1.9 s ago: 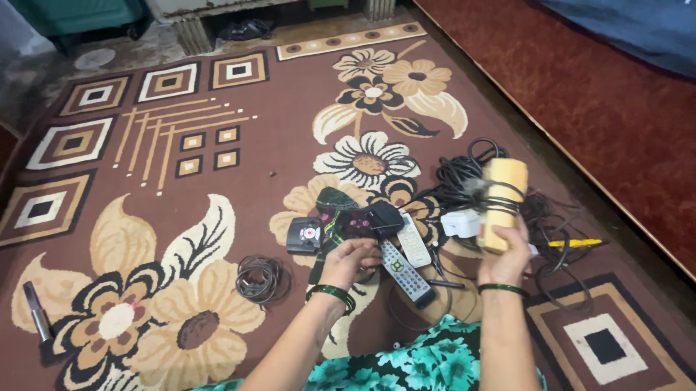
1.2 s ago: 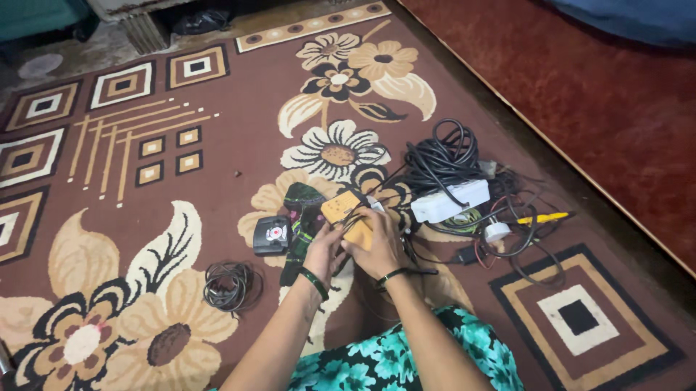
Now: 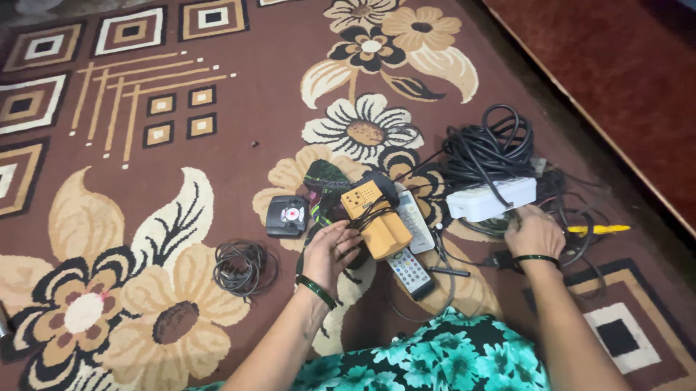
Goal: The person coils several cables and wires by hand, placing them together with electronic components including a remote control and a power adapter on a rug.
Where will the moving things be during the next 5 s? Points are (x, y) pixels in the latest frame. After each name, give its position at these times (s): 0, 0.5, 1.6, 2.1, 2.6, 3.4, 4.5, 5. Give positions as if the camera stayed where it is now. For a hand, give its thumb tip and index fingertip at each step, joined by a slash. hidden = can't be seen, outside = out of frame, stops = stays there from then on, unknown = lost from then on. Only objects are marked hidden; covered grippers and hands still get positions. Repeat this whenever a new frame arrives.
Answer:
green-yellow twisted wire with white plug: (489, 225) (493, 227) (390, 252) (404, 301) (461, 298) (375, 359) (359, 360) (343, 364)
left hand: (338, 230)/(343, 223) (339, 236)/(346, 230) (365, 256)/(383, 273) (249, 236)/(276, 244) outside/(41, 207) (281, 247)/(316, 248) (205, 235)/(257, 241) (135, 234)/(172, 192)
right hand: (510, 218)/(513, 211) (490, 229)/(508, 215) (417, 232)/(387, 242) (423, 254)/(389, 249) (474, 250)/(471, 235) (373, 219)/(366, 215) (367, 227)/(364, 223) (336, 269)/(334, 264)

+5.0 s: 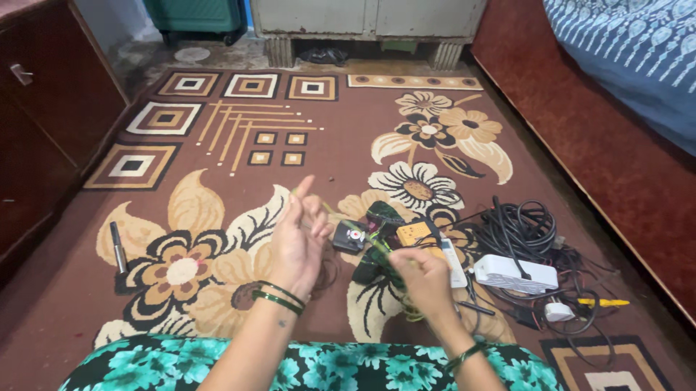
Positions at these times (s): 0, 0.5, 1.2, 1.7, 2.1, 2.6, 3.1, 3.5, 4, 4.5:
green-yellow twisted wire with white plug: (407, 299) (373, 311) (361, 310) (353, 306) (358, 303) (384, 302) (328, 227) (333, 234) (353, 255) (334, 247)
left hand: (293, 192)/(313, 176) (359, 230)/(372, 213) (347, 218)/(378, 213) (346, 223)/(353, 198) (346, 239)/(348, 224) (351, 248)/(375, 270) (321, 227)/(337, 202) (345, 256)/(345, 222) (350, 256)/(346, 288) (311, 227)/(341, 243)
right hand: (395, 258)/(392, 257) (376, 267)/(376, 259) (361, 249)/(354, 245) (344, 280)/(339, 279) (368, 260)/(367, 262) (373, 235)/(366, 248) (329, 290)/(328, 271) (339, 308)/(347, 297) (348, 276)/(356, 271) (336, 280)/(332, 282)

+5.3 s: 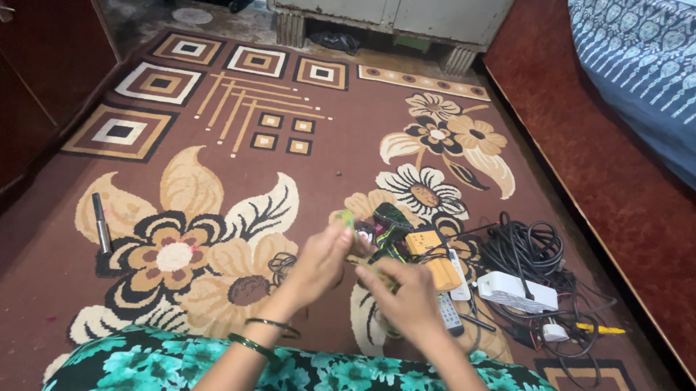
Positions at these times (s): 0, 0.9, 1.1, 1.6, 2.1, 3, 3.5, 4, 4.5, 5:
green-yellow twisted wire with white plug: (348, 226) (372, 272) (365, 264) (342, 228) (368, 251) (346, 239) (356, 230) (381, 271) (373, 276) (332, 218)
left hand: (347, 231)/(358, 222) (358, 241)/(385, 275) (347, 230)/(380, 256) (331, 220)/(354, 203) (364, 247)/(369, 255) (331, 221)/(363, 233) (364, 243)/(363, 244) (376, 255)/(365, 277) (346, 231)/(381, 288) (304, 197)/(354, 194)
right hand: (362, 271)/(376, 282) (391, 253)/(379, 274) (396, 254)/(377, 276) (356, 287)/(348, 312) (367, 268)/(374, 271) (363, 270)/(362, 302) (350, 300)/(359, 292) (375, 287)/(384, 283) (393, 243)/(379, 261) (355, 297)/(360, 320)

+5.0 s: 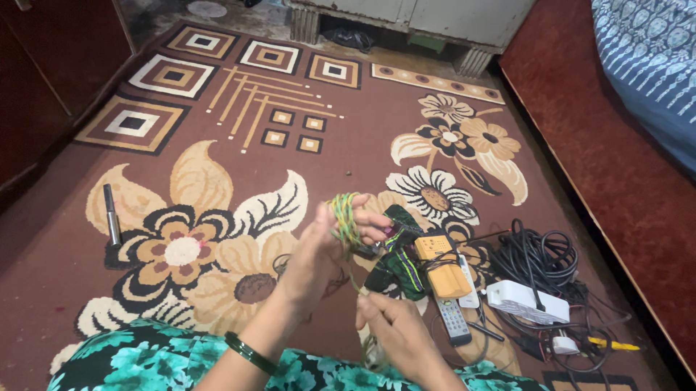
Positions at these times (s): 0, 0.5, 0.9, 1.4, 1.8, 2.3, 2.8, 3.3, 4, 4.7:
green-yellow twisted wire with white plug: (345, 222) (390, 264) (392, 302) (390, 296) (384, 268) (374, 241) (382, 271) (384, 287) (370, 254) (360, 246)
left hand: (318, 201)/(368, 199) (395, 262)/(380, 278) (388, 253)/(390, 296) (393, 261)/(386, 309) (369, 241)/(403, 267) (395, 263)/(391, 230) (411, 288)/(378, 289) (353, 237)/(395, 305) (333, 222)/(396, 250) (326, 216)/(383, 236)
right hand: (365, 304)/(368, 327) (384, 289)/(394, 288) (383, 280)/(400, 284) (399, 264)/(401, 283) (416, 258)/(395, 277) (378, 293)/(382, 305) (399, 266)/(406, 265) (408, 249)/(392, 278) (401, 271)/(383, 285) (377, 285)/(371, 287)

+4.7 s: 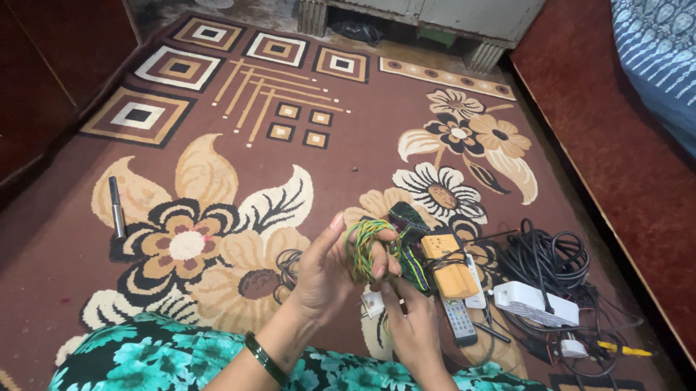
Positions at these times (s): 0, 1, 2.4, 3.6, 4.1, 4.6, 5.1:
green-yellow twisted wire with white plug: (368, 245) (374, 228) (374, 264) (362, 248) (340, 238) (355, 239) (359, 252)
left hand: (334, 214)/(393, 236) (389, 246)/(405, 228) (409, 287)/(372, 289) (384, 250)/(361, 250) (361, 231)/(348, 251) (372, 236)/(373, 244) (370, 238)/(373, 246)
right hand: (384, 286)/(377, 287) (380, 294)/(378, 290) (390, 300)/(396, 294) (400, 257)/(400, 234) (378, 263)/(383, 224) (403, 235)/(422, 206) (377, 237)/(382, 211)

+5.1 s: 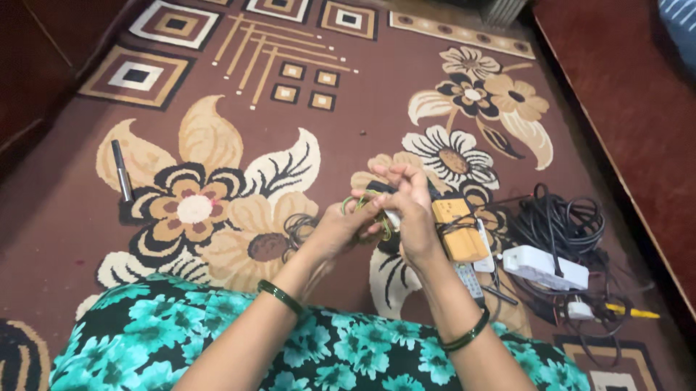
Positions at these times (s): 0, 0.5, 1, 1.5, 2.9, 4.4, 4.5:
green-yellow twisted wire with white plug: (368, 213) (361, 210) (375, 220) (383, 216) (344, 201) (335, 175) (337, 182)
left hand: (378, 199)/(382, 207) (371, 193)/(358, 211) (385, 205)/(376, 215) (388, 209)/(381, 221) (356, 189)/(353, 197) (308, 139)/(328, 195) (313, 143)/(333, 193)
right hand: (386, 198)/(391, 170) (389, 201)/(383, 202) (413, 198)/(399, 206) (418, 209)/(410, 206) (390, 217)/(375, 236) (342, 197)/(365, 162) (337, 207)/(360, 142)

